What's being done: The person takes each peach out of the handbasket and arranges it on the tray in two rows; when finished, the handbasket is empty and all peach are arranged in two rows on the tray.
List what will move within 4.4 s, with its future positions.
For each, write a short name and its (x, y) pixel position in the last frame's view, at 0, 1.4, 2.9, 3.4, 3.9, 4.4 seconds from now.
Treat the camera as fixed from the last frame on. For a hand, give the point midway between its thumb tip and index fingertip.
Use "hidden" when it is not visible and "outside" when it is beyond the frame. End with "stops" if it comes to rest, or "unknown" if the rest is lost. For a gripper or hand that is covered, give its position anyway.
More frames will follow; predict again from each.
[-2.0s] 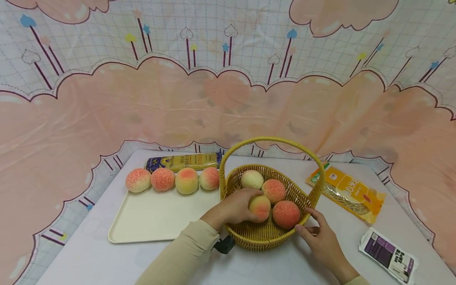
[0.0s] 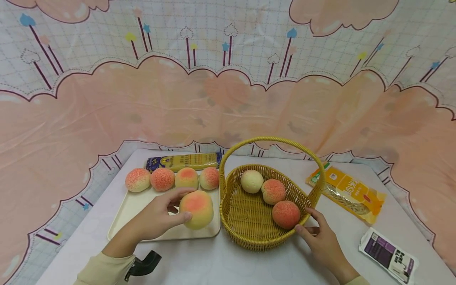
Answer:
yellow peach with red blush: (196, 210) (126, 217) (122, 223) (126, 221) (121, 224) (121, 224)
left hand: (190, 201) (120, 209) (116, 212) (135, 206) (180, 209) (227, 212)

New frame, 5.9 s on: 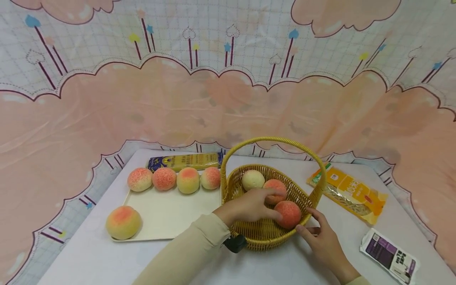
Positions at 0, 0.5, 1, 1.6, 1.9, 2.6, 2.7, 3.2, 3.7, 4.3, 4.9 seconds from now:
deep red peach: (288, 215) (288, 215) (288, 215) (288, 215) (287, 216) (286, 216) (286, 216) (285, 217) (284, 213) (279, 208) (262, 209)
left hand: (280, 204) (282, 198) (282, 203) (282, 209) (282, 211) (284, 210) (284, 211) (282, 214) (281, 210) (275, 204) (256, 204)

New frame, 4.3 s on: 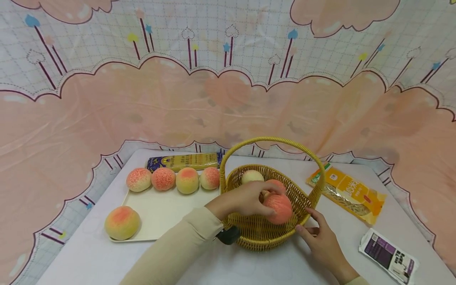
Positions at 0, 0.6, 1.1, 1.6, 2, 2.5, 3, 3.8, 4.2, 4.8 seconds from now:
deep red peach: (278, 208) (261, 209) (226, 212) (190, 212) (171, 215) (167, 222) (169, 221) (168, 222) (158, 218) (152, 221)
left hand: (274, 204) (255, 205) (219, 209) (183, 208) (166, 211) (163, 218) (166, 216) (169, 218) (159, 214) (153, 217)

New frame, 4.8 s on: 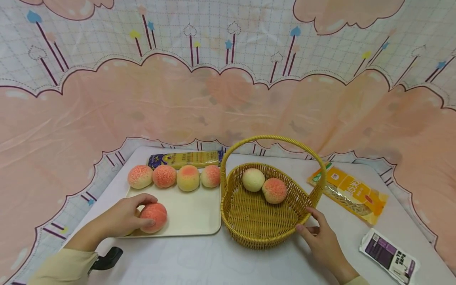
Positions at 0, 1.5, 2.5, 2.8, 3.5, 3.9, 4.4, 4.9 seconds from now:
left hand: (153, 214) (157, 214) (236, 211) (257, 200) (275, 193) unknown

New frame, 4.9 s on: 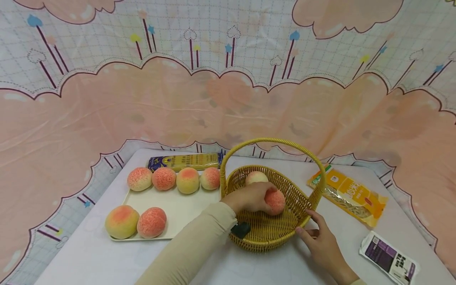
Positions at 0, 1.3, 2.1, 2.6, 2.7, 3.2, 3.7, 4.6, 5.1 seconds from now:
speckled pink peach: (274, 202) (271, 210) (270, 212) (270, 214) (270, 214) (269, 215) (266, 210) (257, 214) (234, 217)
left hand: (271, 200) (268, 205) (269, 209) (266, 211) (266, 211) (269, 213) (265, 206) (255, 210) (231, 212)

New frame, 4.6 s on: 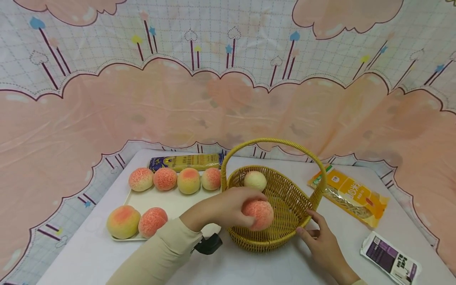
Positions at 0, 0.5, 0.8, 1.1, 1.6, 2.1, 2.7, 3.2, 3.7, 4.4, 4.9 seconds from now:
speckled pink peach: (258, 215) (235, 217) (216, 215) (200, 212) (187, 211) (182, 217) stops
left hand: (255, 210) (232, 212) (214, 212) (200, 210) (186, 208) (181, 214) (180, 219) (179, 219) (179, 220) (178, 222) (183, 218)

